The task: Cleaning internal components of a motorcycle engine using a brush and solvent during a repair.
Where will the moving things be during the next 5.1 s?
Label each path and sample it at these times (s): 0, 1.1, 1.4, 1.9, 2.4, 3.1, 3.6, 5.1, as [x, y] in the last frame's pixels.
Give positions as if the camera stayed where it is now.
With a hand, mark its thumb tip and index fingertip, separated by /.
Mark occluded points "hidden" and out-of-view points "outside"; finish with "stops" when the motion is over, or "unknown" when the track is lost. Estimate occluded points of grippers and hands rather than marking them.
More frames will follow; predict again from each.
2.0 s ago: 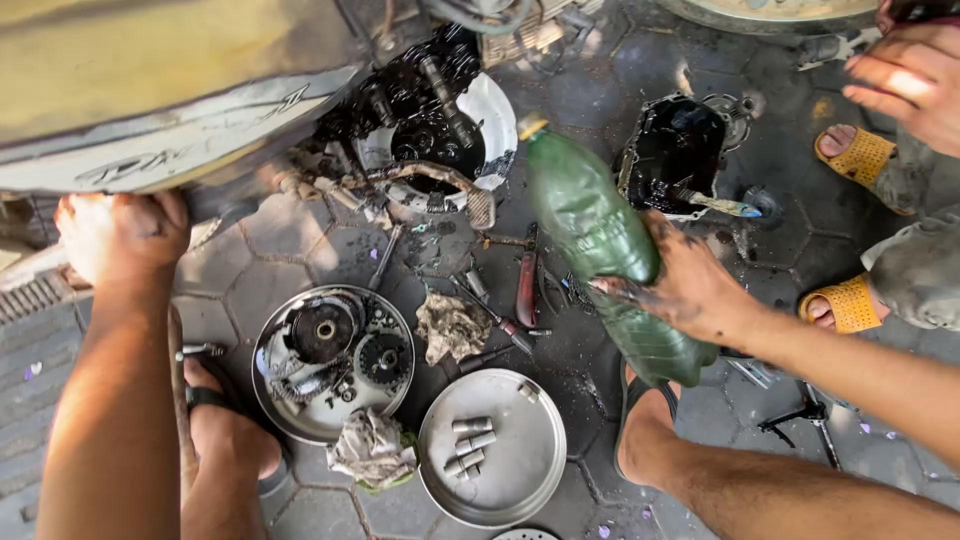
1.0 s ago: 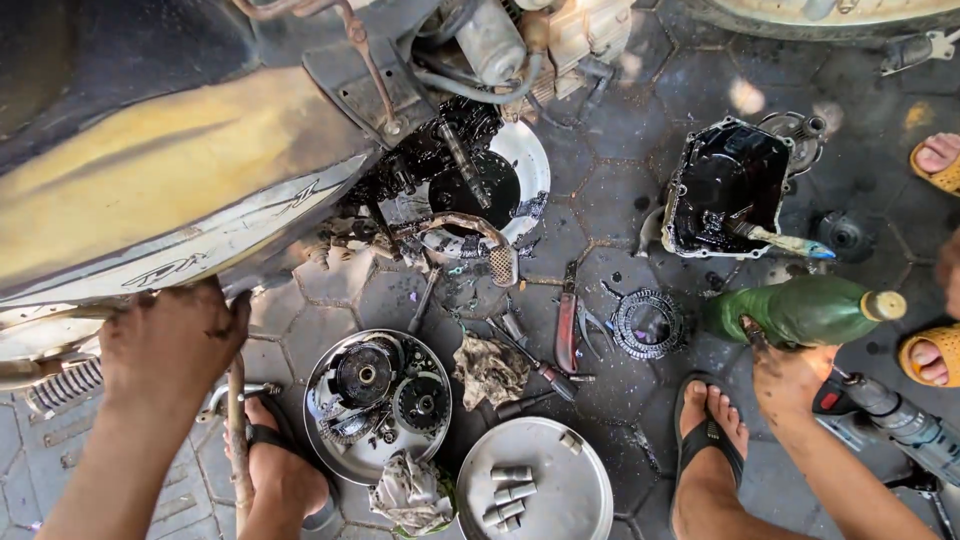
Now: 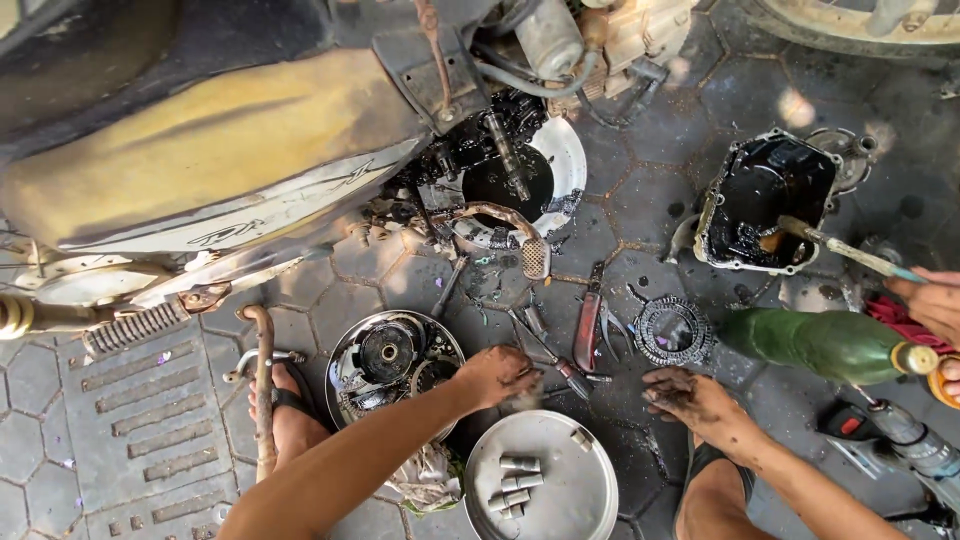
oily brown-grey rag: [521, 390] [507, 312] [452, 321] [433, 280] [458, 262] [425, 254] [429, 246] [453, 260]
left hand: [538, 382]/[524, 374] [483, 355]/[495, 325] [446, 296]/[456, 311] [483, 304]/[486, 293] [470, 295]/[481, 294] [425, 268]/[440, 266] [421, 271]/[439, 263] [449, 299]/[460, 302]
right hand: [654, 398]/[643, 380] [555, 333]/[566, 336] [487, 262]/[487, 259] [412, 314]/[414, 310] [490, 245]/[480, 257] [423, 207]/[443, 218] [452, 208]/[454, 205] [466, 271]/[471, 244]

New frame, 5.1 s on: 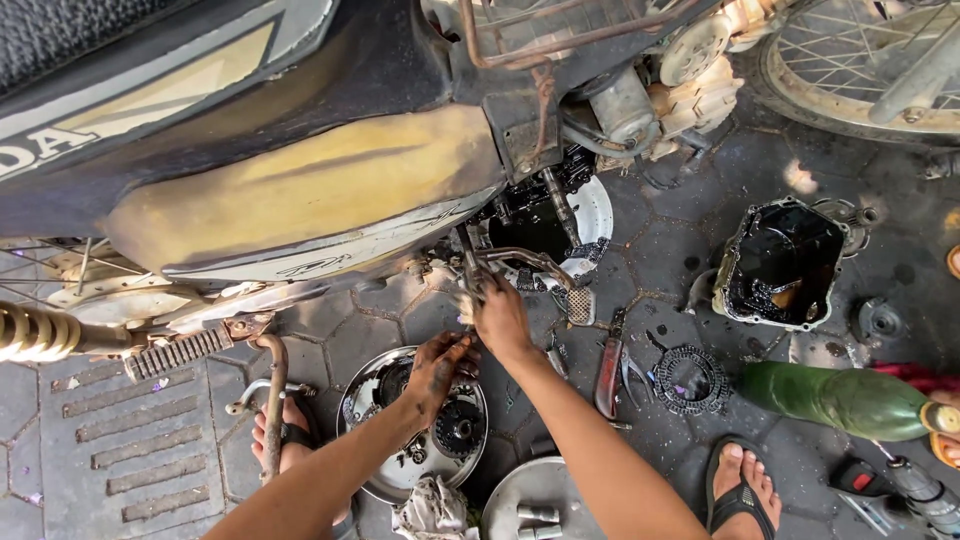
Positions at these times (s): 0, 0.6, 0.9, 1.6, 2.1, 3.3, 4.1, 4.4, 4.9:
oily brown-grey rag: [471, 297] [538, 360] stops
paintbrush with blue-tipped handle: hidden hidden [606, 289] [670, 268] [669, 264] [629, 250] [610, 242] [600, 242] [593, 254]
left hand: [468, 336]/[474, 340] [469, 354]/[470, 346] [404, 322]/[409, 310] [243, 291]/[225, 287] [264, 283]/[248, 294] [286, 267]/[281, 286] [286, 273]/[271, 280] [282, 270]/[274, 284] [284, 274]/[280, 285]
right hand: [477, 308]/[484, 282] [577, 323]/[605, 303] [568, 279]/[581, 277] [646, 281]/[657, 271] [633, 275]/[636, 255] [564, 226]/[571, 213] [549, 225]/[556, 211] [552, 230]/[562, 212] [524, 230]/[531, 220]

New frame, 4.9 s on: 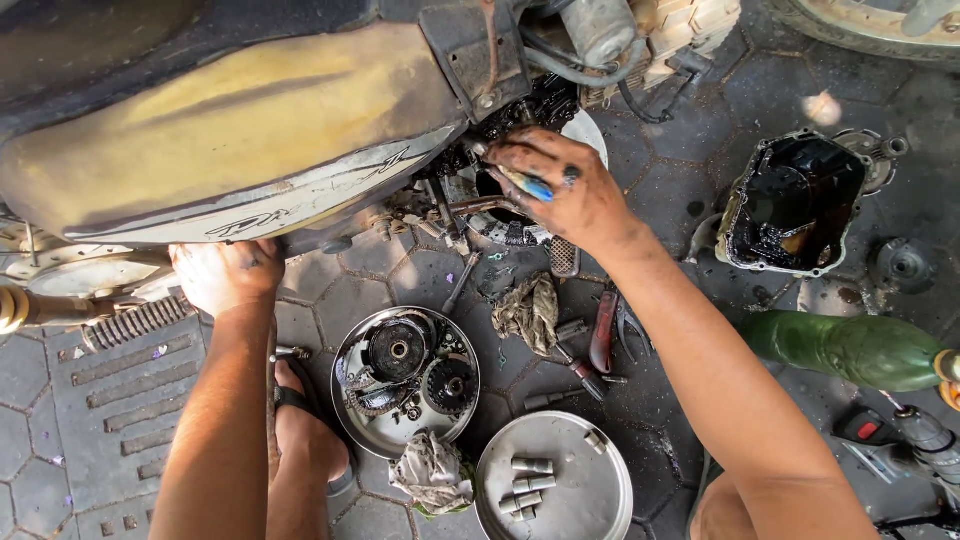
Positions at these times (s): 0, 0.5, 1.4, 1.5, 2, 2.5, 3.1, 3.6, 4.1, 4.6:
paintbrush with blue-tipped handle: [510, 174] [480, 180] [483, 187] [481, 196] [479, 190] [483, 202] [471, 195] [475, 213] [479, 223] [483, 214]
right hand: [499, 173]/[505, 161] [467, 179]/[473, 170] [477, 195]/[486, 181] [469, 190]/[482, 178] [466, 184]/[478, 173] [467, 198]/[476, 192] [461, 197]/[467, 187] [465, 212]/[470, 202] [472, 226]/[471, 209] [474, 219]/[475, 202]

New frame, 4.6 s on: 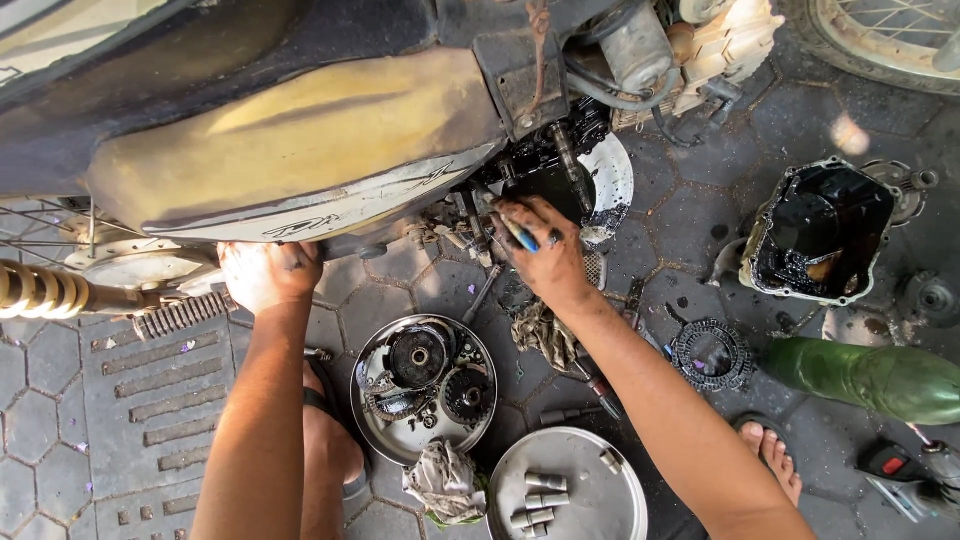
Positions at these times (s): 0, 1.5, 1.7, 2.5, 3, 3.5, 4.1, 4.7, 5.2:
paintbrush with blue-tipped handle: [507, 222] [443, 259] [445, 269] [441, 267] [444, 262] [482, 297] [495, 237] [511, 228] [517, 230]
right hand: [497, 226]/[499, 210] [457, 254]/[441, 236] [457, 258]/[439, 241] [446, 266]/[440, 254] [456, 262]/[448, 250] [477, 286]/[480, 267] [491, 231]/[490, 208] [498, 229]/[500, 207] [489, 223]/[493, 211]

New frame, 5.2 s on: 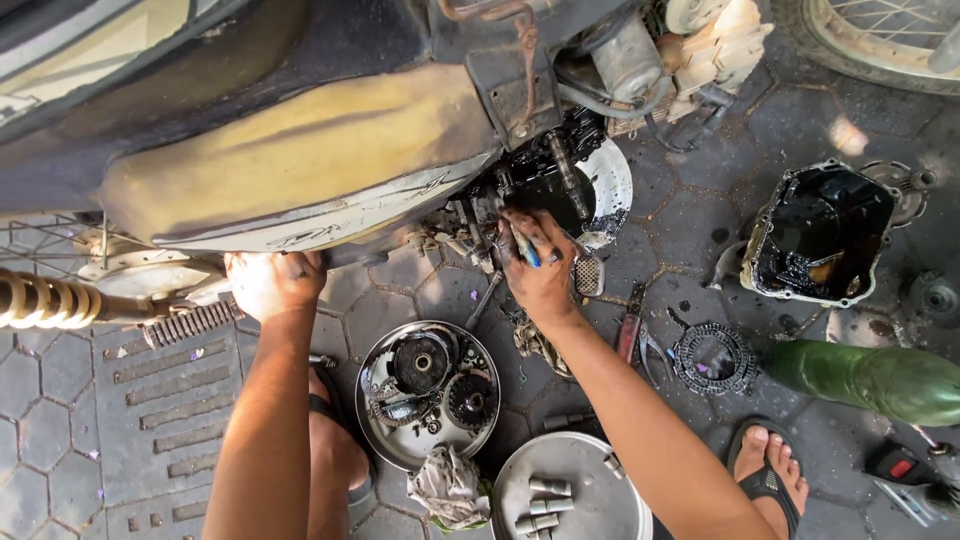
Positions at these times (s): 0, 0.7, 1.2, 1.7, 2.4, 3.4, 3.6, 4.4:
paintbrush with blue-tipped handle: [518, 237] [539, 233] [519, 246] [515, 245] [542, 219] [530, 223] [540, 224] [528, 238]
right hand: [491, 231]/[494, 219] [529, 233]/[526, 218] [498, 257]/[508, 241] [489, 249]/[495, 233] [538, 220]/[532, 202] [520, 228]/[520, 213] [518, 232]/[525, 217] [505, 234]/[522, 203]

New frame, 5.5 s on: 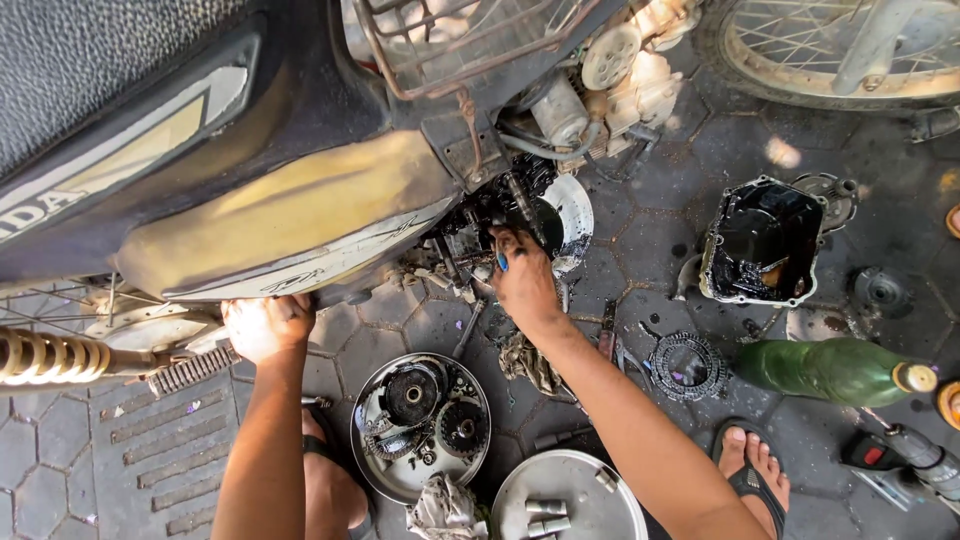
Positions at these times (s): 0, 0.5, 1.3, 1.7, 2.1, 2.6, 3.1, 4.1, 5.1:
paintbrush with blue-tipped handle: [498, 249] [506, 262] [515, 268] [580, 250] [572, 243] [583, 239] [575, 237] [529, 254] [482, 278]
left hand: [290, 289]/[286, 310] [293, 293]/[294, 309] [295, 292]/[287, 309] [292, 290]/[285, 308] [288, 293]/[290, 317] [295, 300]/[297, 315] [296, 294]/[295, 307] [290, 306]/[287, 302] [272, 312]/[271, 320]
right hand: [501, 270]/[495, 236] [505, 275]/[504, 241] [520, 287]/[514, 264] [575, 256]/[577, 239] [565, 256]/[570, 229] [570, 229]/[571, 218] [561, 222]/[560, 213] [515, 247]/[520, 231] [470, 268]/[470, 254]

